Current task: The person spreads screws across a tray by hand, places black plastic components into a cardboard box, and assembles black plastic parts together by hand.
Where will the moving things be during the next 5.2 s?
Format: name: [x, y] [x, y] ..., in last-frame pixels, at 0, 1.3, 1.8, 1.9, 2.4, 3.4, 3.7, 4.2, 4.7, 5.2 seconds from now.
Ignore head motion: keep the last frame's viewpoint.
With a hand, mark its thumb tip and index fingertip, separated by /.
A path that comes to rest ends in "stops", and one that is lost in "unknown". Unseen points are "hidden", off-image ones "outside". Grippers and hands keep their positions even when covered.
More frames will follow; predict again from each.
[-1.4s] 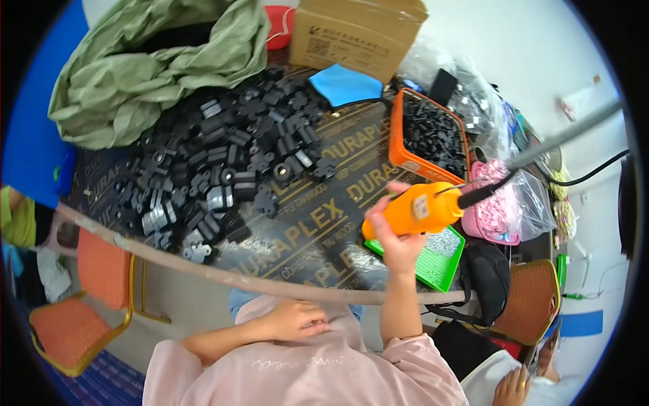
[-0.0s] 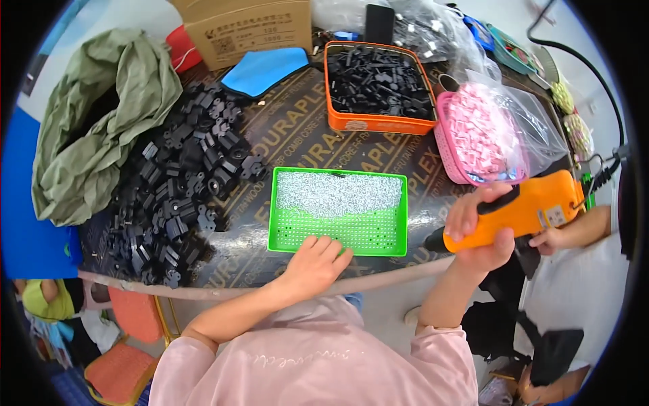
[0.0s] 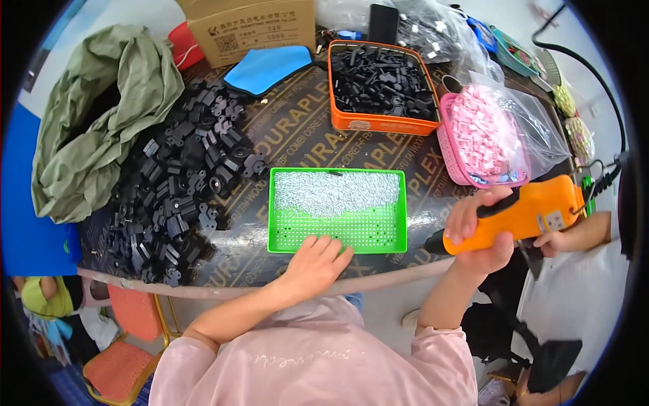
orange electric screwdriver: [512, 216] [468, 225] [464, 225] [464, 222] [456, 223] [454, 227] [465, 229] [499, 239] [487, 248] [405, 251]
green tray of screws: [338, 210] [321, 206] [321, 206] [321, 206] [321, 206] [321, 206] [321, 206] [329, 202] [367, 194] [316, 198]
left hand: [335, 265]/[348, 251] [292, 233]/[310, 194] [341, 229]/[359, 197] [334, 223]/[353, 190] [308, 224]/[308, 222] [329, 204]/[323, 215] [295, 193]/[290, 192] [269, 214]/[267, 187] [333, 145]/[328, 140] [197, 252]/[177, 232]
right hand: [510, 241]/[486, 192] [458, 272]/[436, 211] [450, 277]/[429, 212] [451, 275]/[430, 210] [444, 272]/[423, 213] [446, 273]/[425, 210] [455, 275]/[435, 213] [493, 271]/[480, 218] [475, 274]/[464, 230] [397, 289]/[379, 227]

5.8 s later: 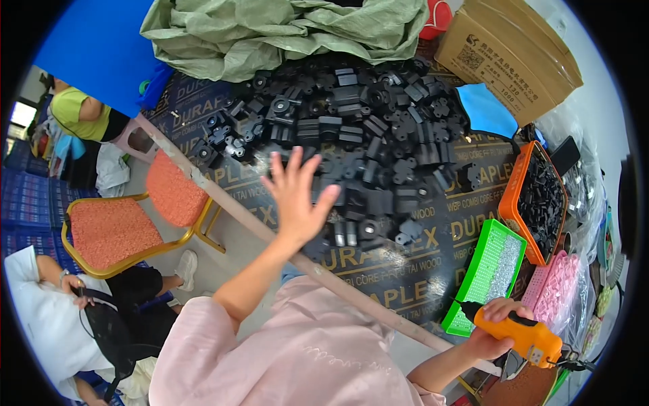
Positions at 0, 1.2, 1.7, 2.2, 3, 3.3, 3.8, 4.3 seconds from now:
orange electric screwdriver: [519, 332] [514, 329] [505, 337] [520, 349] [528, 345] [519, 348] [511, 349] [511, 353]
pile of black plastic parts: [350, 142] [369, 153] [377, 152] stops
black plastic part: hidden [384, 280] [384, 280] [384, 280] [405, 289] [394, 286] [408, 283] [408, 283]
left hand: [337, 190]/[316, 160] [314, 196]/[296, 166] [364, 291]/[383, 265] [376, 302]/[389, 294] [396, 300]/[405, 288] [388, 290]/[393, 273] [406, 331]/[426, 316] unknown
right hand: [509, 347]/[519, 307] [498, 341]/[512, 297] [486, 353]/[505, 309] [511, 362]/[529, 321] [518, 367]/[536, 319] [513, 375]/[535, 327] [499, 372]/[515, 329] [501, 373]/[518, 332]

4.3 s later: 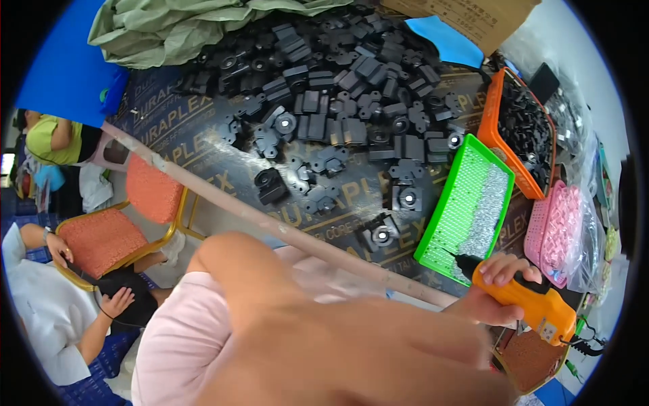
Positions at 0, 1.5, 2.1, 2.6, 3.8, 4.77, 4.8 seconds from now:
orange electric screwdriver: [525, 298] [563, 207] [547, 176] [543, 175] [541, 187] [547, 206] [549, 209]
black plastic part: [407, 171] [413, 161] [423, 139] [427, 149] [415, 157] [413, 151] [412, 153]
right hand: [518, 326]/[529, 270] [564, 201]/[561, 167] [543, 174]/[532, 150] [533, 167]/[524, 149] [558, 243]/[540, 160] [559, 262]/[557, 174] [562, 266]/[560, 178]

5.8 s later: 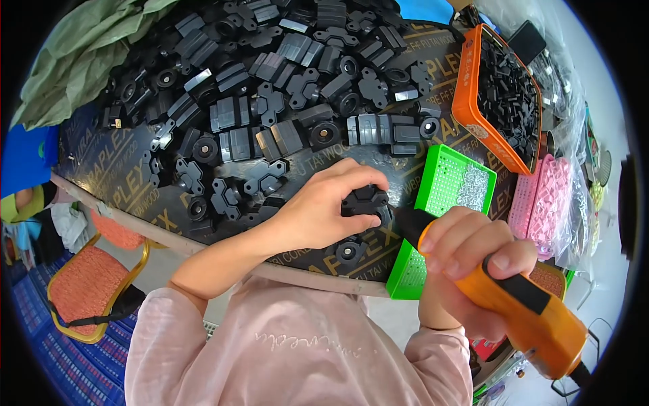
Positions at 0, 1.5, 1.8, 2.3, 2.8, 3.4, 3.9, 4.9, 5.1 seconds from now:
orange electric screwdriver: [507, 294] [521, 293] [522, 293] [524, 297] [523, 294] [523, 297] [527, 295] stops
black plastic part: [363, 202] [344, 172] [348, 180] [348, 180] [362, 186] [319, 213] stops
black plastic part: [280, 140] [280, 140] [280, 140] [280, 140] [280, 140] [282, 143] [324, 176] [322, 234] [324, 230]
left hand: [372, 221]/[383, 187] [317, 131]/[382, 156] [318, 133]/[385, 161] [324, 139]/[386, 161] [360, 188]/[375, 162] [283, 162]/[284, 121] [332, 221]/[313, 146] [305, 248]/[294, 275] [304, 247]/[296, 274]
right hand: [484, 358]/[503, 269] [519, 363]/[548, 289] [519, 363]/[548, 288] [518, 360]/[545, 287] [520, 357]/[545, 280] [518, 356]/[539, 278] [522, 349]/[540, 273] unknown

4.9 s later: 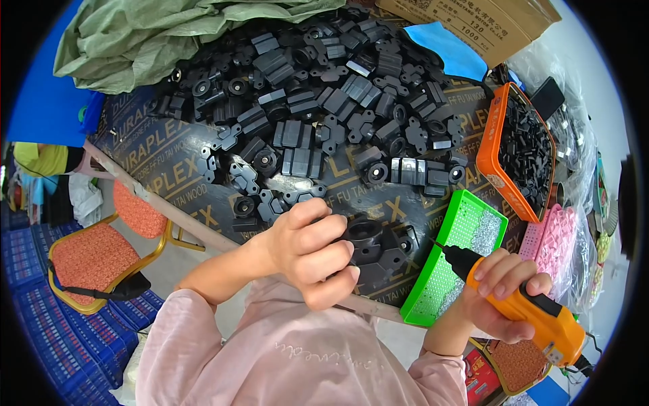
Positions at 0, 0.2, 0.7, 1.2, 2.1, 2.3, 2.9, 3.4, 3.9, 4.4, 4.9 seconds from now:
orange electric screwdriver: [526, 305] [526, 304] [544, 291] [526, 296] [523, 303] [522, 303] [520, 300] stops
black plastic part: [367, 247] [369, 244] [374, 228] [369, 237] [305, 240] stops
black plastic part: [373, 167] [373, 167] [373, 167] [373, 167] [377, 171] [398, 185] [380, 196] [459, 207] [439, 225] [427, 243] [405, 219]
left hand: [351, 257]/[347, 273] [350, 256]/[348, 272] [372, 254]/[371, 196] [362, 272]/[364, 211] [379, 188]/[375, 157] [384, 219]/[390, 146] [388, 227]/[398, 160] [453, 244]/[501, 174] [455, 259]/[509, 188] [441, 268]/[501, 217] [415, 243]/[445, 184]

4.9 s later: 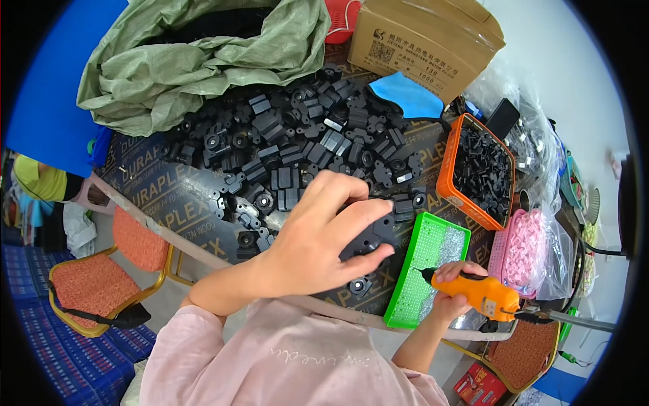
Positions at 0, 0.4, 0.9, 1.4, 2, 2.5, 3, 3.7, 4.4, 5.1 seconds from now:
orange electric screwdriver: [477, 292] [485, 295] [476, 298] [479, 286] [471, 277] [451, 295] stops
cardboard box: [425, 44] [425, 44] [430, 48] [412, 91] [414, 78] [393, 75] stops
black plastic part: [367, 235] [334, 202] [334, 202] [334, 202] [334, 202] hidden hidden hidden hidden hidden
handful of black plastic parts: hidden hidden hidden hidden hidden hidden [263, 211] [243, 194] [294, 220] [300, 245]
handful of black plastic parts: hidden hidden hidden hidden hidden hidden [342, 207] [377, 234] [379, 231] [377, 246]
left hand: [374, 249]/[383, 207] [393, 148]/[410, 88] [403, 8]/outside [351, 120]/[371, 110] [365, 103]/[370, 93] [264, 263]/[287, 196] [276, 234]/[284, 207] [241, 188]/[241, 163] [272, 193]/[308, 169] [277, 215]/[330, 182]
right hand: [461, 304]/[469, 266] [470, 318]/[471, 270] [465, 318]/[466, 277] [457, 298]/[479, 258] [449, 293]/[483, 299] [342, 235]/[346, 192] [330, 221]/[338, 195] [411, 225]/[372, 199] [418, 227]/[366, 208] [377, 228]/[338, 221]

